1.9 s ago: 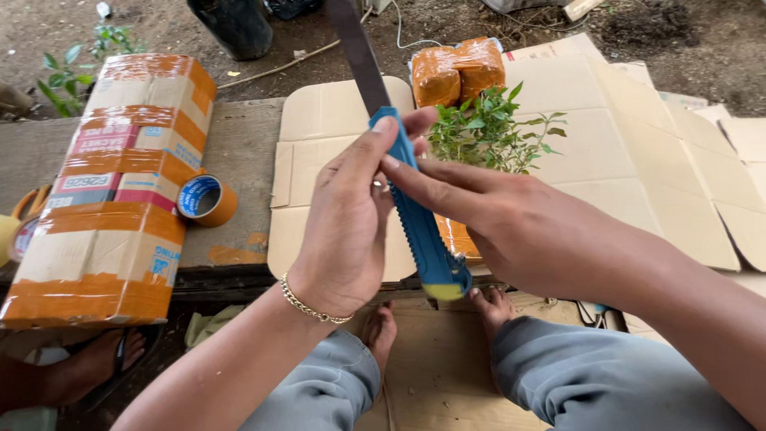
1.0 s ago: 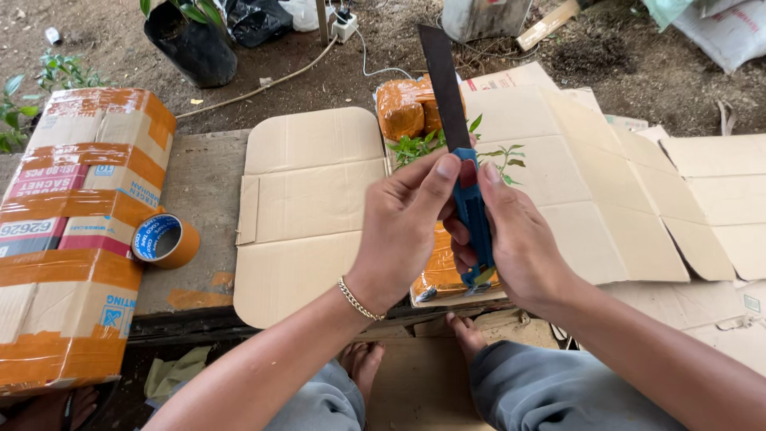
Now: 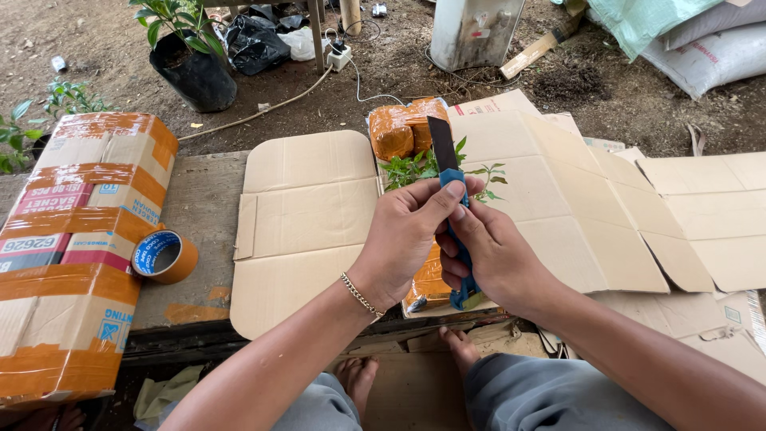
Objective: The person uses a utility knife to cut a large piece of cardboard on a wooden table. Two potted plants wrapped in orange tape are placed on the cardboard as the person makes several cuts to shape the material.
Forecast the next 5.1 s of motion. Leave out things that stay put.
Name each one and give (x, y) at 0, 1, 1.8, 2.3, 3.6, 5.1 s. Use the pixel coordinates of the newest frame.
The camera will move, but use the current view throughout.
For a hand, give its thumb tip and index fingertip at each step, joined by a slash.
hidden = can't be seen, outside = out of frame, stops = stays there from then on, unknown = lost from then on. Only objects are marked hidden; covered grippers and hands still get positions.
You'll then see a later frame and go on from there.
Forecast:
blue utility knife: (456, 210) (446, 183) (358, 216) (390, 265) (364, 245) (533, 250)
larger plant wrapped in orange tape: (429, 278) (429, 278) (429, 278) (449, 272) (555, 171) (526, 181)
left hand: (457, 183)/(482, 188) (458, 182)/(482, 189) (370, 215)/(382, 227) (399, 259)/(406, 274) (367, 234)/(381, 248) (515, 279)/(510, 234)
right hand: (455, 203)/(446, 230) (468, 202)/(455, 229) (519, 194)/(520, 200) (464, 265)/(467, 268) (540, 183)/(601, 162) (540, 238)/(516, 243)

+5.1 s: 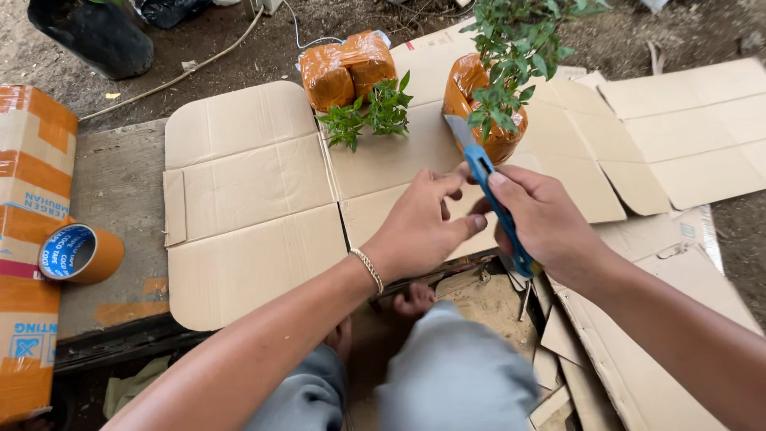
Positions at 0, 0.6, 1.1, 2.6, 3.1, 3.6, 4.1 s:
blue utility knife: (491, 192) (512, 270) (480, 240) (459, 222) (463, 231) (475, 254) (488, 288)
left hand: (474, 225)/(466, 178) (387, 155)/(394, 140) (440, 258)/(414, 180) (436, 270)/(425, 185) stops
right hand: (496, 178)/(473, 186) (512, 287)/(516, 255) (489, 256)/(485, 230) (482, 254)/(475, 221) (480, 259)/(480, 236) (495, 291)/(491, 261) (521, 337)/(509, 294)

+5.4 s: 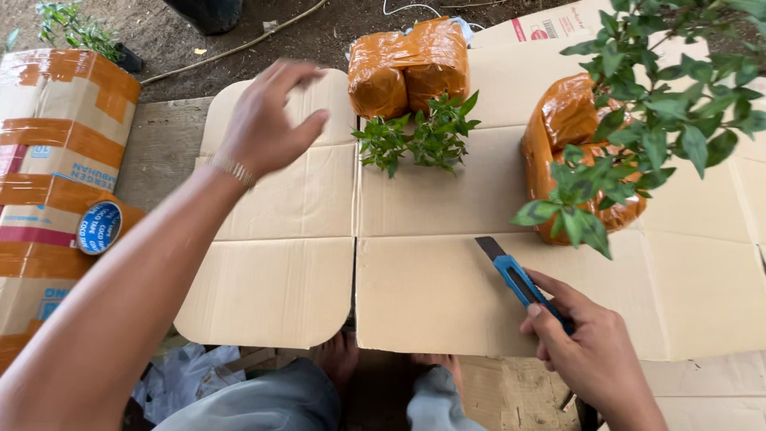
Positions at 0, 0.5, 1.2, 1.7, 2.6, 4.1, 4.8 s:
blue utility knife: (521, 284) (529, 290) (550, 287) (524, 293) (490, 166) (473, 125) (470, 130)
smaller plant wrapped in orange tape: (408, 72) (415, 72) (258, 144) (255, 150) stops
left hand: (322, 118)/(315, 78) (363, 131)/(393, 27) (209, 158)/(242, 158) (217, 231)/(218, 254) (414, 234)/(374, 162) (422, 257)/(420, 191) (424, 263)/(401, 178)
right hand: (530, 305)/(527, 276) (538, 313)/(535, 278) (555, 308)/(555, 267) (524, 315)/(530, 280) (488, 179)/(504, 154) (522, 132)/(521, 139) (518, 156)/(513, 148)

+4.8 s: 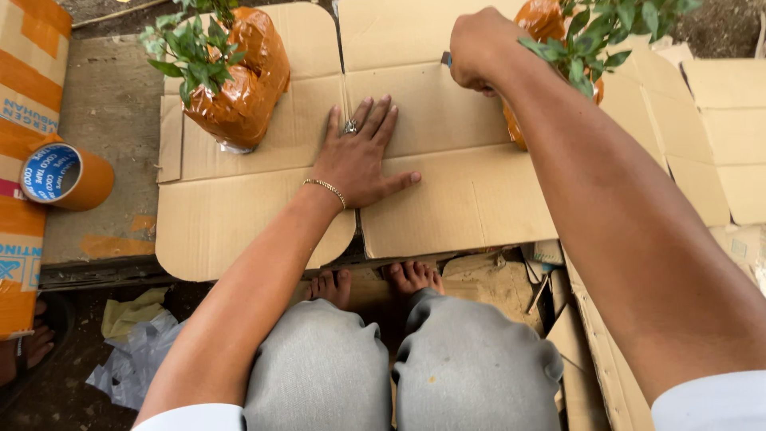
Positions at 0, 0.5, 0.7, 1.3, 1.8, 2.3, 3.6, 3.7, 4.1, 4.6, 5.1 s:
blue utility knife: (449, 59) (451, 71) (454, 82) (460, 108) (461, 119) (461, 133) (470, 185) (470, 190) (474, 209) (519, 120) outside
left hand: (419, 179)/(390, 105) (420, 180)/(392, 105) (419, 180)/(391, 106) (423, 197)/(388, 107) (427, 224)/(416, 156) (427, 253)/(410, 153) (419, 255)/(402, 157) (419, 257)/(402, 157) (416, 259)/(401, 158) (391, 178)/(396, 164) (382, 78)/(399, 72)
right hand: (492, 79)/(486, 74) (495, 91)/(491, 93) (498, 99)/(494, 105) (512, 125)/(504, 126) (505, 137)/(504, 137) (501, 152)/(500, 163) (506, 203)/(503, 212) (511, 213)/(506, 220) (511, 237)/(501, 235) (551, 136)/(529, 117) (462, 4)/outside

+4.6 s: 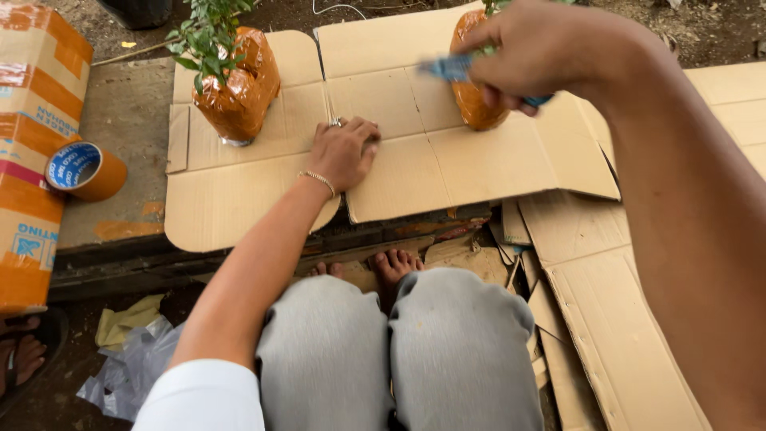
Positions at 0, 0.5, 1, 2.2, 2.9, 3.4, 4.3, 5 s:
blue utility knife: (461, 68) outside outside (404, 5) (401, 12) stops
left hand: (372, 151)/(376, 140) (359, 78)/(372, 73) (375, 34)/(360, 25) (373, 31)/(362, 15) stops
right hand: (483, 73)/(469, 69) (416, 13)/(424, 7) (431, 14)/(429, 23) (428, 22)/(430, 28) (433, 17)/(434, 27) (431, 15)/(431, 29) (427, 14)/(434, 25) (431, 19)/(433, 31)

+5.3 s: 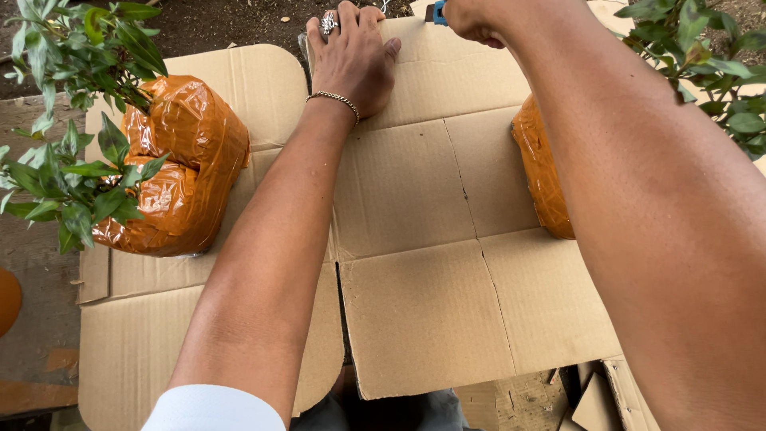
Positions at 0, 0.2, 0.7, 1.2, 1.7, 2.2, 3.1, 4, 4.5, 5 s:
blue utility knife: (438, 13) (437, 16) (437, 24) (438, 27) (437, 30) (438, 48) (452, 82) (456, 122) (462, 22) (453, 24)
left hand: (391, 43)/(377, 15) (393, 43)/(377, 18) (395, 44)/(378, 20) (425, 133)/(396, 91) (460, 191)/(408, 110) (461, 191)/(407, 113) (459, 191)/(405, 112) (472, 220)/(400, 110) (474, 214)/(424, 118) (469, 209)/(451, 131)
right hand: (491, 25)/(492, 46) (493, 31)/(492, 51) (495, 48)/(495, 55) (485, 47)/(486, 53) (485, 55)/(480, 50) (489, 77)/(483, 63) (515, 115)/(503, 104) (513, 160)/(504, 136) (476, 38)/(471, 27) (461, 34)/(458, 22)

